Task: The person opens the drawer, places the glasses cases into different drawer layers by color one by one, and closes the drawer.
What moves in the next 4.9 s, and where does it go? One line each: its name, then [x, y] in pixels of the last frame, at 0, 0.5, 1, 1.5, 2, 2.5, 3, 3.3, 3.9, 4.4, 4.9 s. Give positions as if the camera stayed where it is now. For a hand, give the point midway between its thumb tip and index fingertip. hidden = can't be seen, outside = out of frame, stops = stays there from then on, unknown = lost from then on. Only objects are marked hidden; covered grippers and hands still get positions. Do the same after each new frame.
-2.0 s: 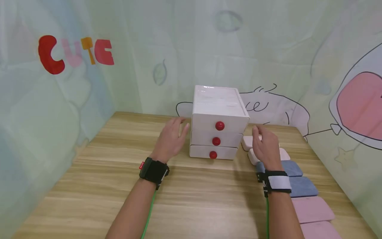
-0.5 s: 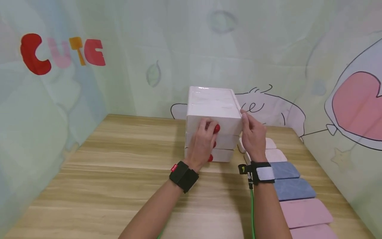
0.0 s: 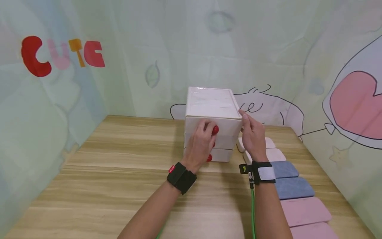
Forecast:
white drawer with red knob: [214, 125] [214, 127] [215, 128] [216, 129] [216, 131] [216, 133] [216, 135] [217, 136] [216, 137] [215, 138] [215, 140]
left hand: [209, 130] [209, 133] [210, 137] [210, 141] [211, 146] [211, 149] [212, 153] [211, 155] [211, 157] [210, 158] [211, 163]

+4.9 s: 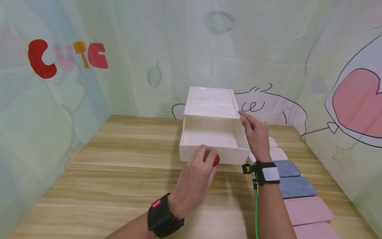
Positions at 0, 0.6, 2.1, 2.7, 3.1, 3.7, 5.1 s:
white drawer with red knob: [214, 139] [214, 141] [215, 146] stops
left hand: [209, 161] [209, 163] [212, 174] [211, 175] stops
right hand: [232, 114] [233, 114] [233, 115] [232, 115] [235, 116] [243, 134] [279, 218]

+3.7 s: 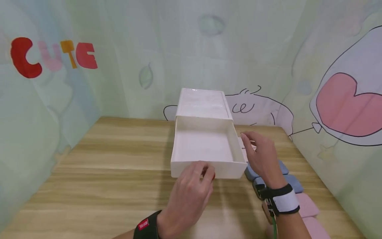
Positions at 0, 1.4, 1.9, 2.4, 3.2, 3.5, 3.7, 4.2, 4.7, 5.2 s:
pink glasses case: [310, 229] [310, 229] [294, 232] [291, 236] [290, 233] [288, 231] [288, 225] [279, 211] [270, 178] [258, 156]
right hand: [234, 134] [269, 215] [269, 231] [267, 233] [270, 233] [270, 229] [269, 223] [269, 198] [266, 173] [251, 156]

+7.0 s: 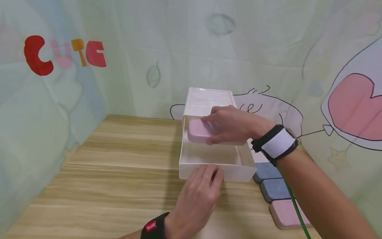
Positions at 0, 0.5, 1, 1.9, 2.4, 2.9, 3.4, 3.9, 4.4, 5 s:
right hand: [196, 132] [197, 141] [197, 142] [204, 140] [205, 136] [211, 134] [236, 143] [258, 165] [276, 191] [285, 219]

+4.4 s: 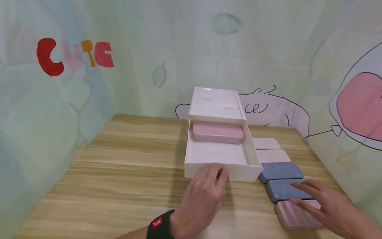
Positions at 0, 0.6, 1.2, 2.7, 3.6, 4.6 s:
pink glasses case: [304, 214] [303, 214] [307, 221] [305, 218] [299, 190] hidden
right hand: [281, 192] [290, 220] [291, 223] [287, 215] [285, 191] unknown

